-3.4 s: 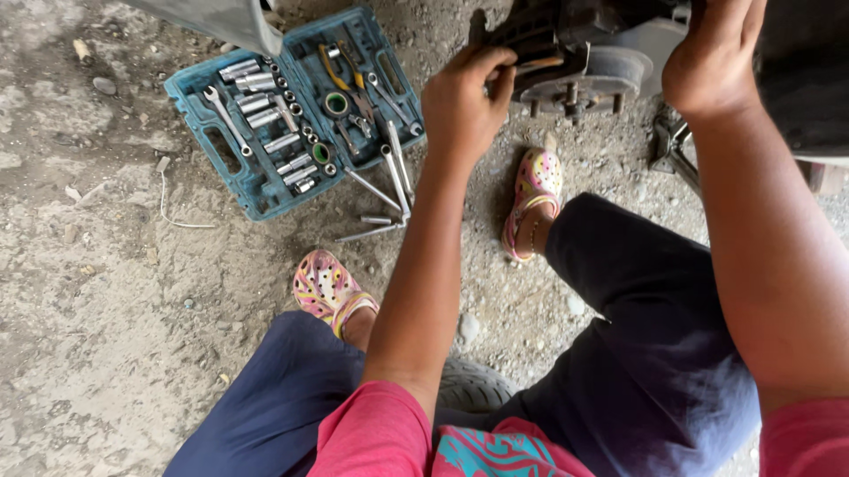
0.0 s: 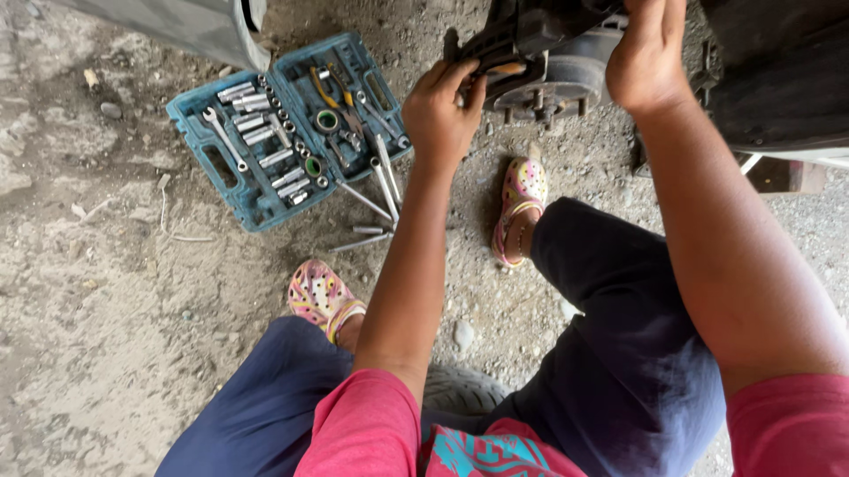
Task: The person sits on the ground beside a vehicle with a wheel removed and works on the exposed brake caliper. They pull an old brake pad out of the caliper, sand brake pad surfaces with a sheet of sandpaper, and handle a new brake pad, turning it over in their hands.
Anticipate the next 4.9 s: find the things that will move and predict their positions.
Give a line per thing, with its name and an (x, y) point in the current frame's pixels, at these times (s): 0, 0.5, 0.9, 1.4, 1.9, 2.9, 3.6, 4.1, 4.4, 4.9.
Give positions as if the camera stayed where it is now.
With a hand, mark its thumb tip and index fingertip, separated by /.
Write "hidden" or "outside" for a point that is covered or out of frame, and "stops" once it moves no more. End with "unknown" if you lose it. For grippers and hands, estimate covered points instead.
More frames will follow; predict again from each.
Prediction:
dark metal brake caliper: hidden outside (583, 3) (583, 2) outside outside outside outside outside outside
left hand: (480, 76)/(473, 64) (481, 78)/(474, 75) (479, 81)/(473, 79) (477, 75)/(472, 69) (472, 74)/(468, 69) (475, 77)/(476, 73) (473, 78)/(474, 67) (474, 79)/(484, 68) (463, 76)/(469, 65) (473, 78)/(474, 70)

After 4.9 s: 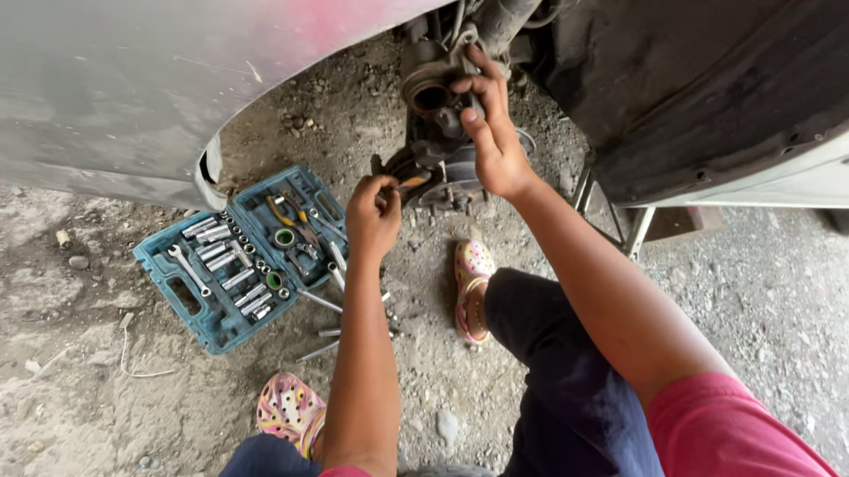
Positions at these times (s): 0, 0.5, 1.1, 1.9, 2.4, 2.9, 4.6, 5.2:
dark metal brake caliper: (443, 90) (445, 85) (454, 94) (461, 111) (454, 111) (448, 107) (457, 147) (445, 118)
worn orange-and-black brake pad: (409, 183) (398, 181) (386, 220) (405, 269) (398, 248) (345, 216) (385, 177) (431, 186)
left hand: (395, 192)/(394, 186) (378, 188)/(376, 181) (379, 215)/(378, 213) (404, 263)/(405, 262) (393, 245)/(393, 240) (340, 215)/(339, 211) (371, 179)/(376, 174) (418, 188)/(418, 174)
right hand: (467, 113)/(457, 88) (468, 111)/(457, 85) (476, 118)/(463, 87) (479, 124)/(471, 90) (488, 134)/(487, 94) (461, 150)/(436, 122) (475, 175)/(483, 138) (458, 169)/(471, 115)

